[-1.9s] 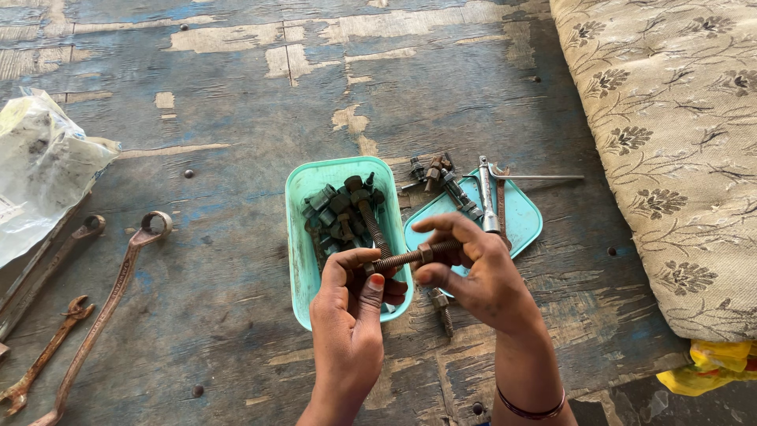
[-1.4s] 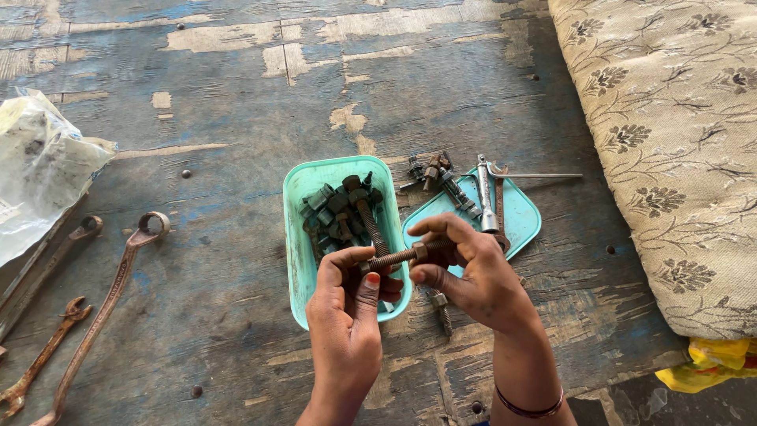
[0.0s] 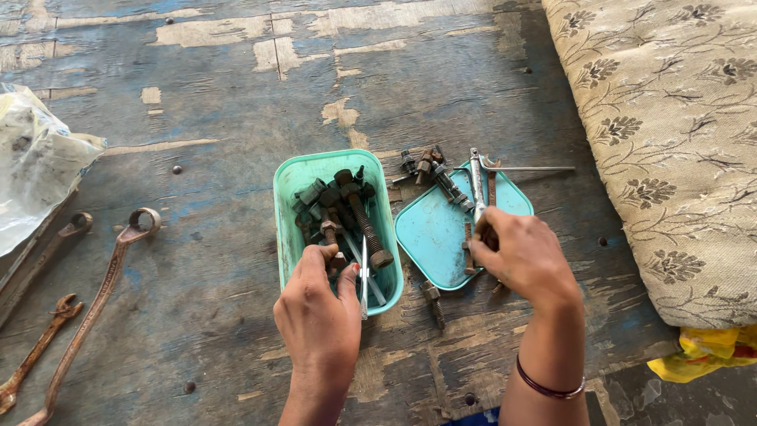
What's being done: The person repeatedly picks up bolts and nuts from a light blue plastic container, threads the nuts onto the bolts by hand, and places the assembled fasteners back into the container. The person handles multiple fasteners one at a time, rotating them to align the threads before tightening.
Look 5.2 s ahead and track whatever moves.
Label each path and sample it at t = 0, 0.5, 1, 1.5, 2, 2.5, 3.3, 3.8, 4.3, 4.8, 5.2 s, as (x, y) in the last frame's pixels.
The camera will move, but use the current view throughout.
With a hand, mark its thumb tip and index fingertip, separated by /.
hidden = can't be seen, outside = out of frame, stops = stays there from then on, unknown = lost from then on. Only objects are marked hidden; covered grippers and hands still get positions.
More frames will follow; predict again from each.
thick rusty bolt: (332, 243) (310, 248) stops
rusty hex nut: hidden (418, 250) (410, 267) (410, 267) (409, 267) (407, 266) (404, 265) (397, 262) (394, 260) (403, 268) (424, 250)
small rusty bolt: hidden (423, 270) hidden hidden hidden (415, 246) (427, 237) (434, 232) (412, 266) hidden hidden
left hand: (350, 264)/(332, 253) (406, 283)/(392, 250) (409, 279)/(402, 260) (418, 283)/(404, 265) (409, 278)/(400, 262) (377, 267)/(362, 275) (407, 275)/(394, 260) (403, 272)/(392, 260) (398, 270)/(389, 263) (404, 274)/(398, 274) (391, 267)/(386, 269)
right hand: (471, 244)/(483, 234) (429, 259)/(418, 240) (421, 271)/(414, 263) (422, 268)/(418, 263) (416, 268)/(412, 263) (428, 250)/(423, 238) (416, 271)/(411, 258) (451, 225)/(436, 223) (422, 266)/(410, 245) (413, 280)/(405, 262) (434, 263)/(427, 246)

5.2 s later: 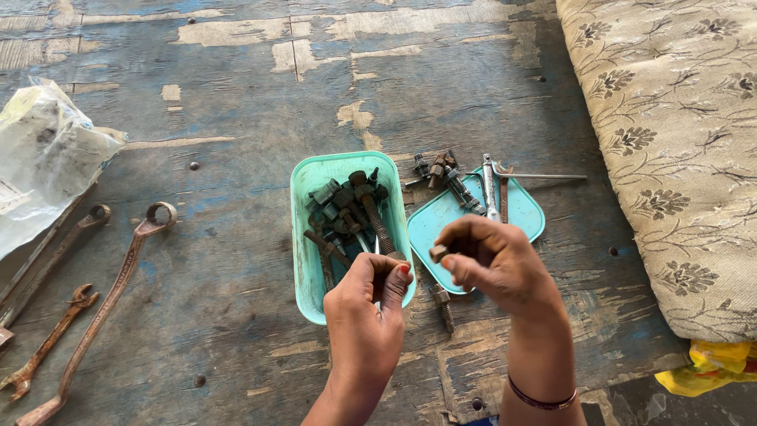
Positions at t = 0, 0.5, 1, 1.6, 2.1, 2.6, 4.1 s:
rusty hex nut: (438, 252) (423, 263) (411, 259) (410, 260) (408, 262) (410, 263) (417, 262)
small rusty bolt: hidden hidden (431, 252) (427, 258) (421, 260) (421, 261) (409, 262)
left hand: (405, 267)/(400, 269) (426, 280)/(415, 252) (412, 273)/(408, 252) (410, 273)/(408, 251) (406, 274)/(409, 254) (406, 274)/(409, 254) (415, 275)/(407, 261)
right hand: (448, 265)/(441, 248) (435, 272)/(426, 254) (449, 258)/(441, 249) (441, 268)/(437, 250) (440, 275)/(430, 253) (436, 273)/(427, 252) (431, 275)/(420, 260)

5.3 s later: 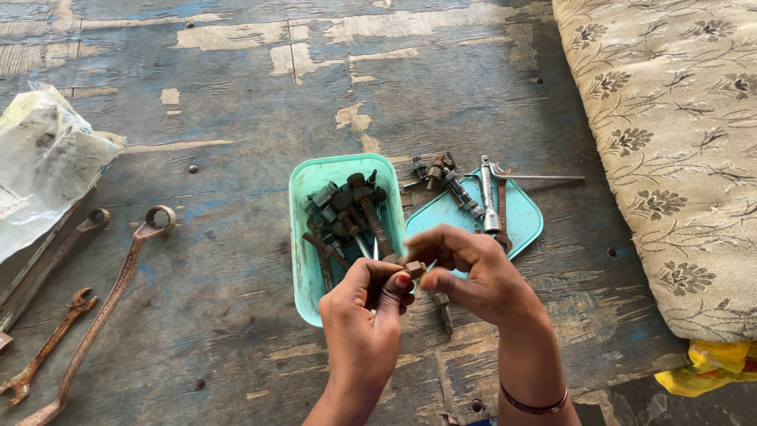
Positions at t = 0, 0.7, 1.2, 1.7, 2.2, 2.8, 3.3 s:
rusty hex nut: (415, 269) (395, 255) (376, 248) (372, 251) (383, 255) (384, 258) (407, 260)
long rusty bolt: hidden (477, 253) (480, 246) (470, 243) (456, 237) (463, 243) (443, 258)
left hand: (403, 274)/(403, 276) (391, 264)/(388, 262) (373, 259)/(367, 251) (384, 261)/(368, 241) (395, 266)/(380, 246) (399, 267)/(383, 250) (413, 283)/(405, 249)
right hand: (421, 284)/(410, 251) (501, 229)/(506, 212) (468, 255)/(490, 244) (461, 253)/(474, 242) (453, 244)/(463, 233) (462, 248)/(472, 251) (463, 267)/(454, 283)

